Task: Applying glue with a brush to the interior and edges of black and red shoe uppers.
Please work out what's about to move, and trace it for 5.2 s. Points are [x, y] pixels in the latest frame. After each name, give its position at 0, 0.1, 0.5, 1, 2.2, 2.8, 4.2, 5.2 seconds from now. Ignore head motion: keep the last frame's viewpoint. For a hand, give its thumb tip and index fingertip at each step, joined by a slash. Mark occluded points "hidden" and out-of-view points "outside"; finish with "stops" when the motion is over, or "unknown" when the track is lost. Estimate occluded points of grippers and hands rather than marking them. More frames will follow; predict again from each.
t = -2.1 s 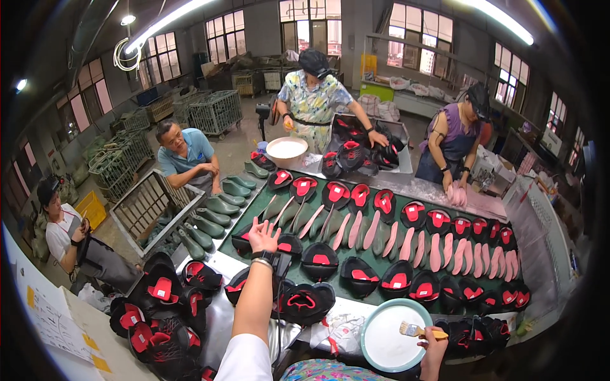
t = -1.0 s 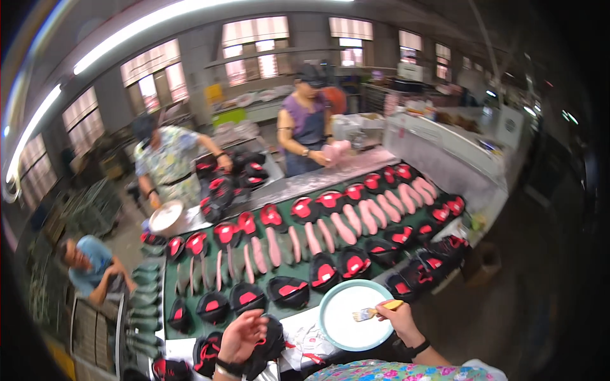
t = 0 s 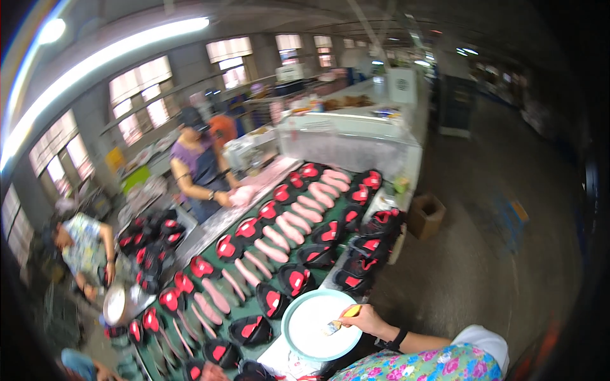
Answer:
yellow-handled glue brush: [343, 319] [342, 318] [336, 313] [321, 326] [325, 323] [330, 315] [335, 313] [339, 316]
left hand: [206, 377]/[208, 371] [166, 369]/[167, 361] [184, 380]/[191, 367] outside [286, 374]/[297, 366] [308, 363]/[315, 355] [311, 364]/[317, 356] [312, 366]/[319, 359]
right hand: [340, 320]/[341, 318] [338, 318]/[339, 316] [335, 310]/[335, 308] [313, 317]/[315, 315] [318, 322]/[321, 324] [326, 315]/[327, 311] [333, 311]/[332, 309] [337, 315]/[336, 314]

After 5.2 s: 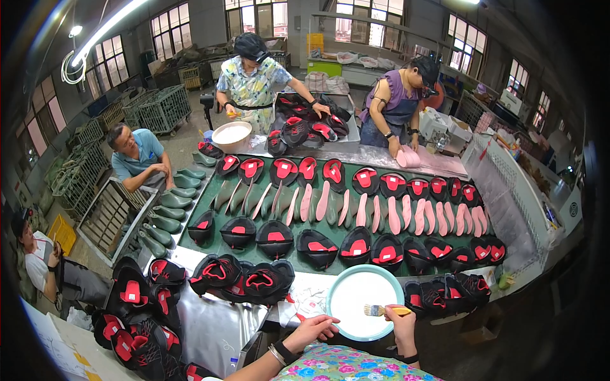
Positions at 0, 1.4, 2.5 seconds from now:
left hand: [330, 321]/[338, 322] [215, 182]/[231, 169] [334, 350]/[343, 352]

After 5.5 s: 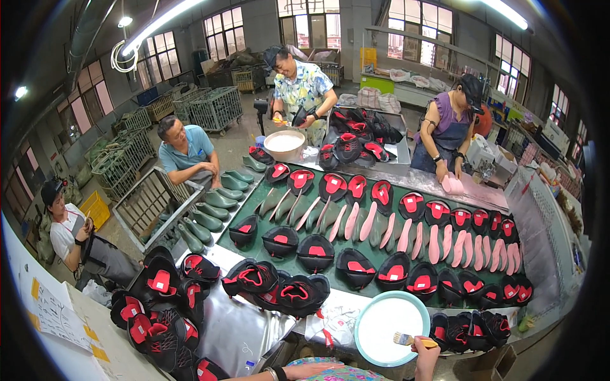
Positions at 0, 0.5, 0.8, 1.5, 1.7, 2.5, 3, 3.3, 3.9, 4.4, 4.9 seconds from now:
yellow-handled glue brush: [415, 341] [410, 341] [408, 344] [414, 348] [413, 349] [410, 352] [414, 356] [418, 356] [422, 352] [418, 350] [417, 348]
left hand: [327, 366]/[339, 365] [341, 363]/[355, 361] [370, 346]/[382, 348] [422, 354]/[432, 357] [408, 359]/[418, 361] [333, 371]/[339, 370] outside/[340, 377] outside [329, 380]/[339, 374] [327, 373]/[335, 369] [330, 378]/[330, 376]
right hand: [416, 338]/[417, 337] [411, 340]/[412, 338] [409, 341]/[410, 340] [412, 345]/[413, 344] [410, 345]/[410, 345] [411, 351]/[412, 350] [415, 355]/[415, 353] [418, 355]/[418, 354] [422, 351]/[422, 349] [417, 350]/[417, 347] [415, 347]/[416, 346]

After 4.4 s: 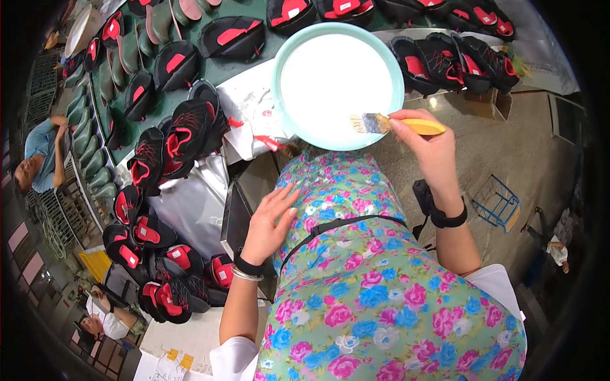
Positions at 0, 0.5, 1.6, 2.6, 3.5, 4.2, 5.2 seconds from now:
yellow-handled glue brush: [396, 125] [394, 125] [402, 123] [399, 119] [400, 111] [396, 112] [399, 115]
left hand: [293, 212]/[298, 196] [300, 217]/[299, 214] [320, 229]/[317, 223] [321, 230]/[318, 231] [292, 235]/[291, 238] [313, 237]/[312, 231] [301, 236]/[295, 235]
right hand: [396, 126]/[394, 119] [390, 126]/[390, 120] [404, 123]/[401, 115] [402, 119]/[400, 112] [404, 109]/[400, 100] [400, 111]/[396, 102] [403, 115]/[399, 104]

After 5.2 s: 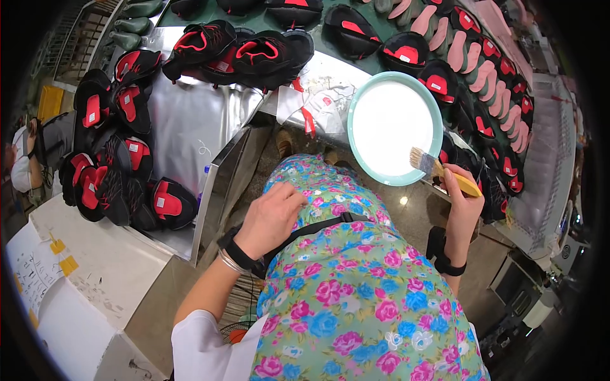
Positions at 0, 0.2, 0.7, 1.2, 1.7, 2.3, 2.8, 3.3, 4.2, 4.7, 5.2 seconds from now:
yellow-handled glue brush: [444, 172] [444, 170] [444, 171] [442, 170] [447, 168] [446, 163] [446, 163] [445, 162] [442, 147] [434, 144] [434, 141]
left hand: [301, 208]/[299, 204] [312, 217]/[314, 211] [303, 202]/[301, 198] [314, 216]/[315, 213] [309, 205]/[308, 199] [310, 208]/[316, 203] [308, 205]/[310, 201] [278, 169]/[278, 168] [285, 174]/[281, 166] [268, 165]/[267, 148] [210, 123]/[209, 111]
right hand: [449, 173]/[448, 166] [448, 171]/[447, 164] [447, 173]/[446, 165] [446, 170]/[445, 163] [451, 169]/[450, 162] [451, 165]/[450, 158] [450, 162]/[449, 157] [450, 162]/[449, 156] [446, 147]/[445, 140] [436, 145]/[437, 139] [441, 141]/[437, 138]

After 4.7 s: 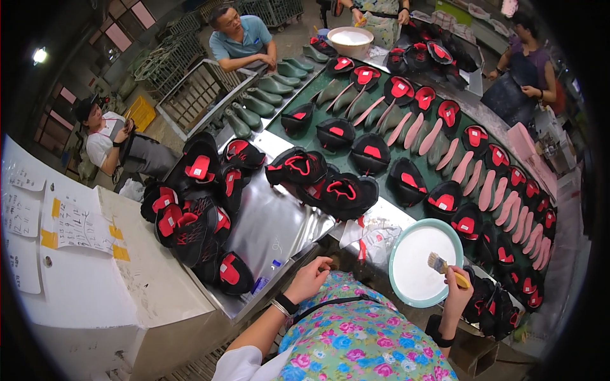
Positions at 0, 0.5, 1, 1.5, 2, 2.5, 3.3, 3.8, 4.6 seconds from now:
yellow-handled glue brush: [448, 271] [448, 269] [437, 260] [440, 262] [434, 257] [429, 251] [438, 263] [447, 272] [449, 304]
black and red shoe upper: [233, 187] [233, 187] [229, 185] [235, 192] [241, 197] [256, 213] [278, 204] [308, 193] [404, 269]
left hand: [327, 272]/[330, 260] [295, 229]/[295, 220] [233, 203]/[216, 196] [236, 198]/[220, 202] [230, 225]/[221, 227] [237, 229]/[234, 228] [242, 208]/[244, 209] [288, 214]/[288, 196] [382, 268]/[377, 242]
right hand: [449, 271]/[451, 267] [453, 268]/[451, 266] [440, 257]/[441, 257] [439, 259]/[441, 259] [433, 254]/[437, 252] [427, 249]/[430, 248] [440, 252]/[440, 255] [443, 261]/[445, 255] [425, 318]/[437, 290]

